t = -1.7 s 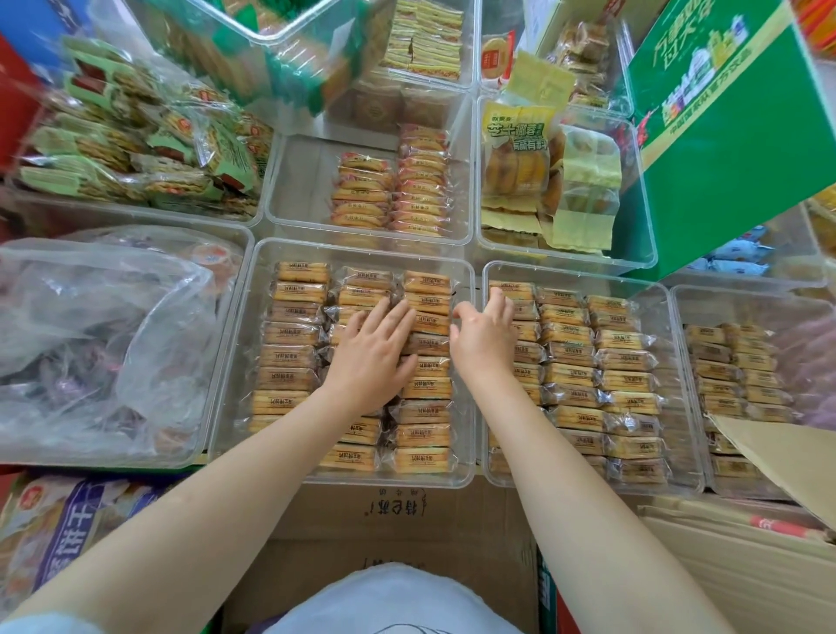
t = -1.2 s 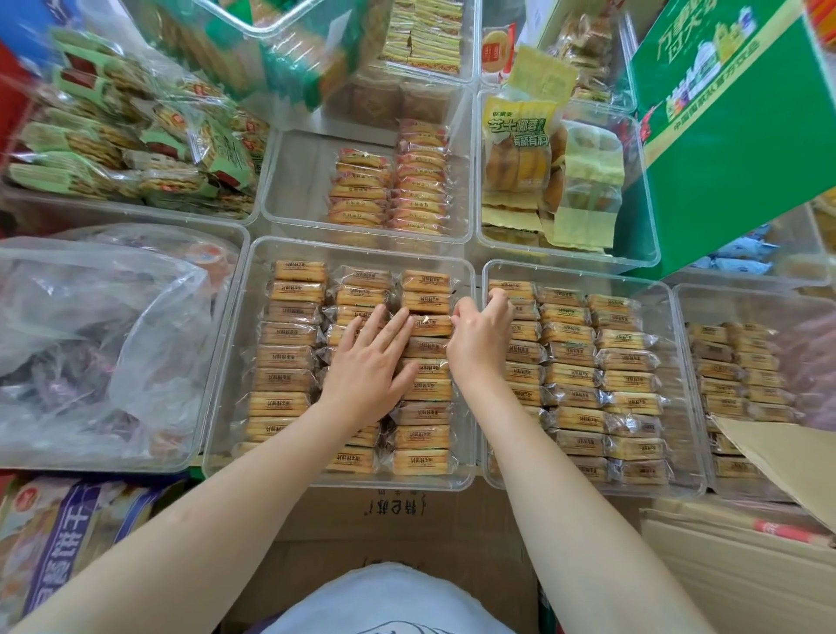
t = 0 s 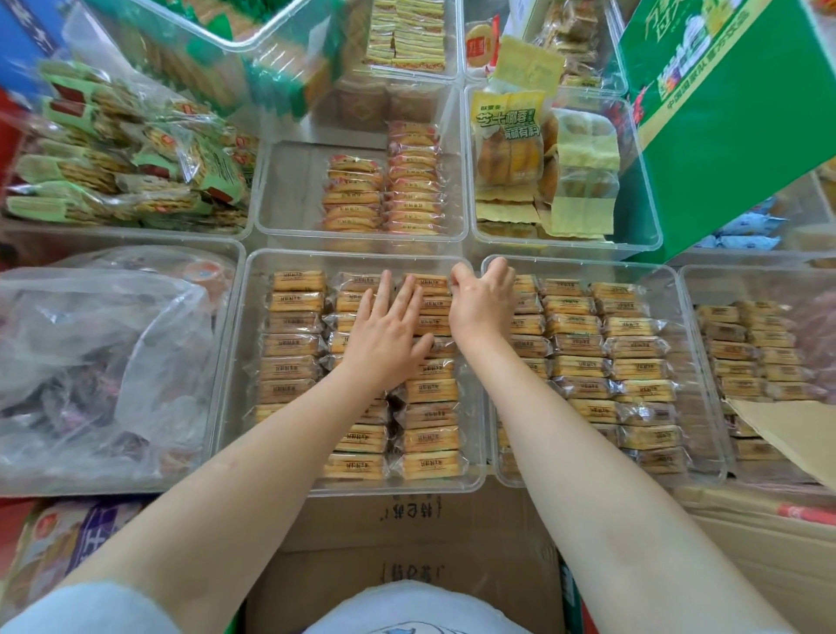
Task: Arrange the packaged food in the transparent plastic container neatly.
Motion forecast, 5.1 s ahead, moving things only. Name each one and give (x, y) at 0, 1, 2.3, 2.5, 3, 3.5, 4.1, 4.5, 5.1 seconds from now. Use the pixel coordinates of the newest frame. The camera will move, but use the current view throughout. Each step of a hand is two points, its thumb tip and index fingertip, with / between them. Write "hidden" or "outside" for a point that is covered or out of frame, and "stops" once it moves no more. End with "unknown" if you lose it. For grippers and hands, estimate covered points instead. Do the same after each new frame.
left hand: (432, 329)/(417, 282) (375, 376)/(366, 332) (319, 491)/(315, 441) (314, 493)/(304, 439) (338, 463)/(326, 412) (345, 457)/(340, 411) (348, 440)/(345, 397) (362, 439)/(356, 389) (366, 446)/(358, 390)
right hand: (463, 277)/(463, 273) (393, 353)/(410, 312) (390, 445)/(402, 445) (344, 485)/(359, 440) (339, 470)/(360, 410) (351, 465)/(366, 406) (356, 435)/(373, 391) (393, 423)/(387, 413) (389, 400)/(388, 410)

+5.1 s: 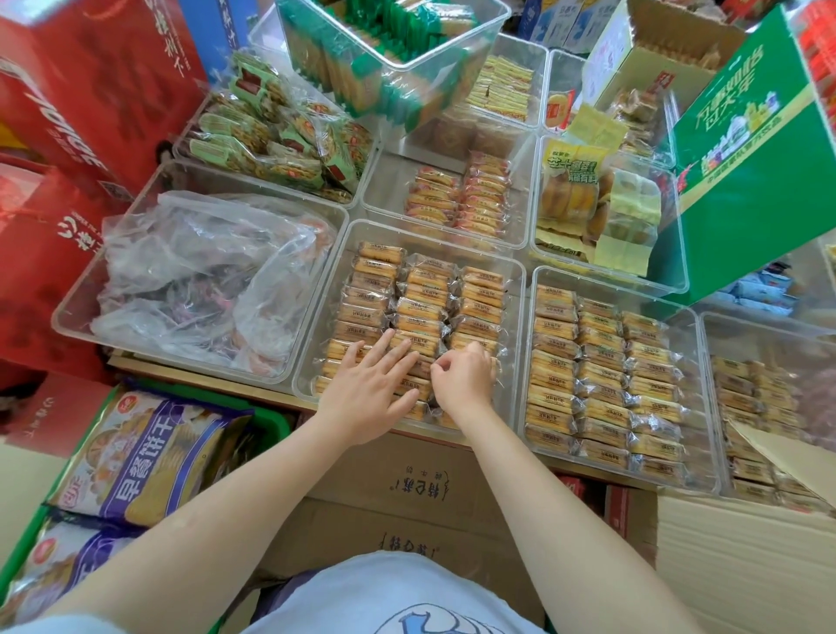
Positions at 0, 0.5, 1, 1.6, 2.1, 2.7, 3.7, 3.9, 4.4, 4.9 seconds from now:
left hand: (420, 384)/(417, 344) (420, 386)/(416, 344) (414, 388)/(412, 348) (425, 391)/(421, 345) (428, 364)/(422, 321) (415, 334)/(404, 296) (430, 324)/(425, 289) (434, 328)/(433, 294) (462, 362)/(460, 326) (463, 382)/(463, 352)
right hand: (440, 359)/(436, 368) (437, 354)/(437, 363) (437, 355)/(440, 366) (444, 357)/(441, 349) (438, 341)/(437, 318) (440, 322)/(450, 328) (471, 334)/(478, 306) (469, 336)/(477, 303) (480, 363)/(498, 335) (496, 385)/(499, 377)

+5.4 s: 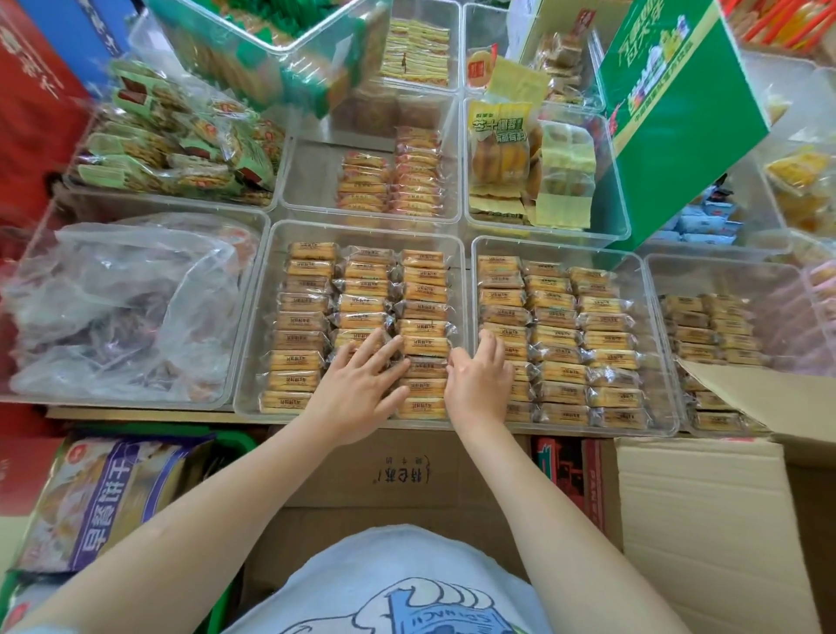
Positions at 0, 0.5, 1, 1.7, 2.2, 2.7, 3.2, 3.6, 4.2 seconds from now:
left hand: (410, 383)/(410, 351) (401, 403)/(404, 387) (402, 401)/(406, 380) (406, 405)/(414, 392) (416, 364)/(422, 342) (424, 371)/(425, 331) (421, 346)/(419, 307) (430, 316)/(424, 296) (441, 327)/(427, 290)
right hand: (457, 372)/(456, 371) (448, 388)/(452, 376) (456, 391)/(454, 380) (459, 398)/(451, 398) (442, 335)/(453, 323) (454, 329)/(456, 329) (459, 330)/(452, 303) (458, 330)/(452, 309) (455, 324)/(454, 298)

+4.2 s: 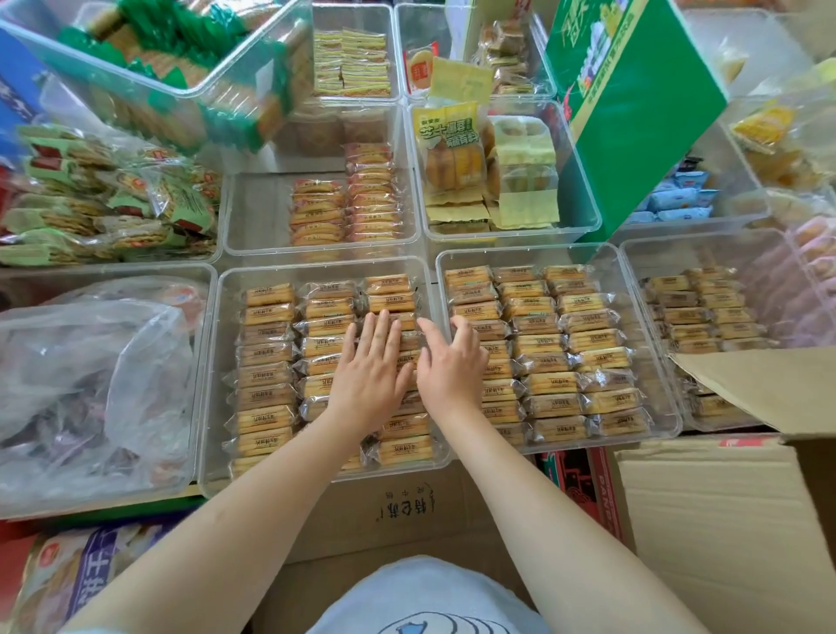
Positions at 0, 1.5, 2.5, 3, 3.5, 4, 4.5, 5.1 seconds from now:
wrapped golden cake bar: hidden (510, 396) (523, 412) (523, 412) (523, 412) (523, 412) (516, 398) (505, 395)
left hand: (414, 358)/(395, 318) (491, 431)/(478, 397) (489, 470)/(489, 421) (498, 462)/(476, 440) (511, 456)/(486, 416) (508, 459)/(491, 410) (510, 430)/(484, 381) (496, 428)/(478, 394)
right hand: (430, 350)/(425, 322) (510, 373)/(510, 382) (530, 423)/(528, 428) (521, 421)/(523, 422) (519, 406)/(523, 408) (525, 405)/(519, 409) (512, 383)/(518, 373) (518, 380)/(516, 386)

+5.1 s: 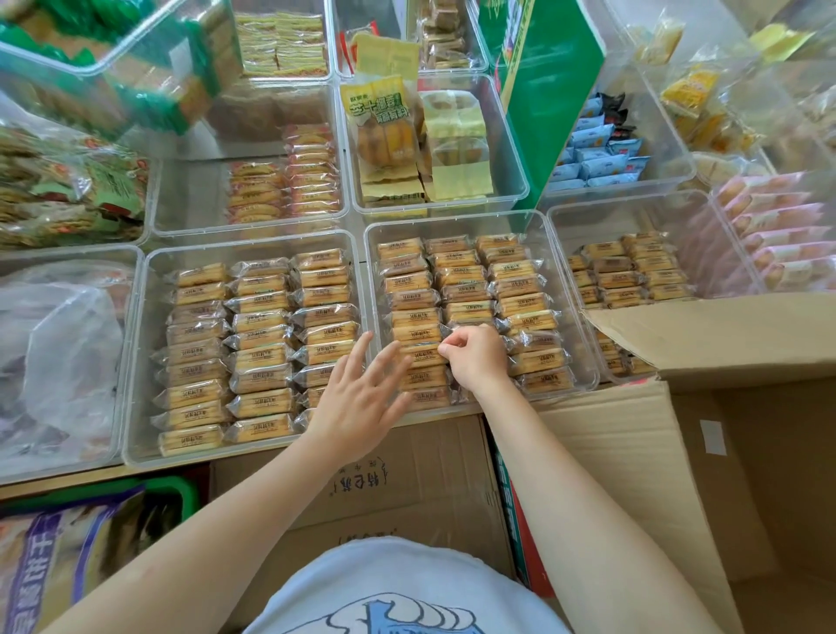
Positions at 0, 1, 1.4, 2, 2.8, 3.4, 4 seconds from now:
left hand: (413, 388)/(405, 360) (406, 370)/(411, 337) (417, 375)/(420, 342) (421, 371)/(420, 342) (416, 366)/(413, 327) (415, 370)/(422, 336) (414, 349)/(418, 308)
right hand: (444, 344)/(443, 350) (428, 326)/(434, 331) (428, 328)/(434, 332) (427, 304)/(442, 307) (431, 304)/(430, 309) (432, 299)/(433, 305) (421, 294)/(437, 295)

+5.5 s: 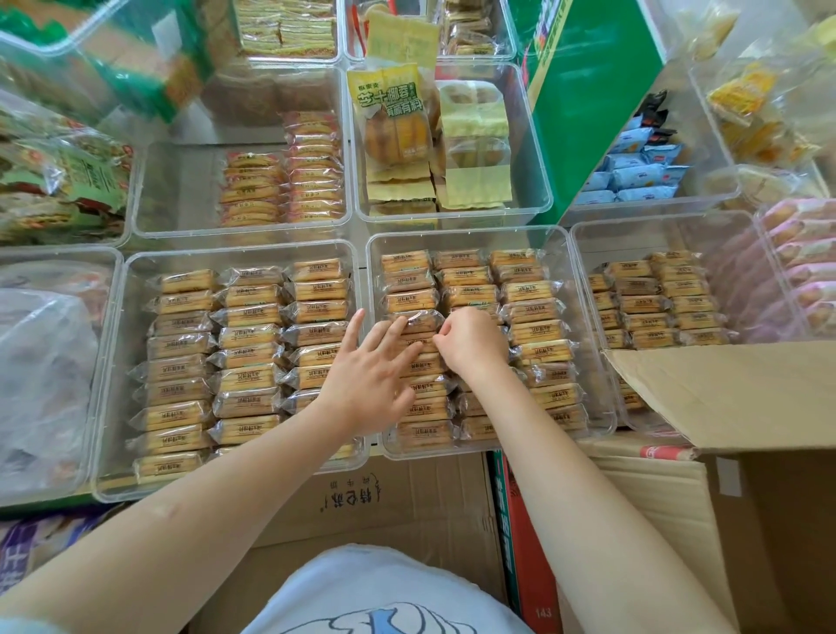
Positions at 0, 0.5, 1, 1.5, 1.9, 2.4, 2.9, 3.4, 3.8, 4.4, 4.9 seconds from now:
left hand: (418, 376)/(424, 334) (415, 376)/(420, 332) (418, 356)/(412, 306) (412, 349)/(416, 316) (412, 350)/(418, 317) (415, 348)/(420, 308) (414, 349)/(415, 313) (416, 334)/(417, 298) (413, 323)/(406, 271) (413, 321)/(407, 277) (413, 325)/(406, 265)
right hand: (442, 329)/(443, 339) (433, 301)/(450, 316) (455, 292)/(458, 306) (417, 291)/(446, 294) (439, 288)/(438, 304) (430, 291)/(441, 313) (427, 316)/(435, 339) (413, 275)/(434, 275) (423, 271)/(429, 283) (428, 240)/(436, 252) (437, 251)/(434, 250)

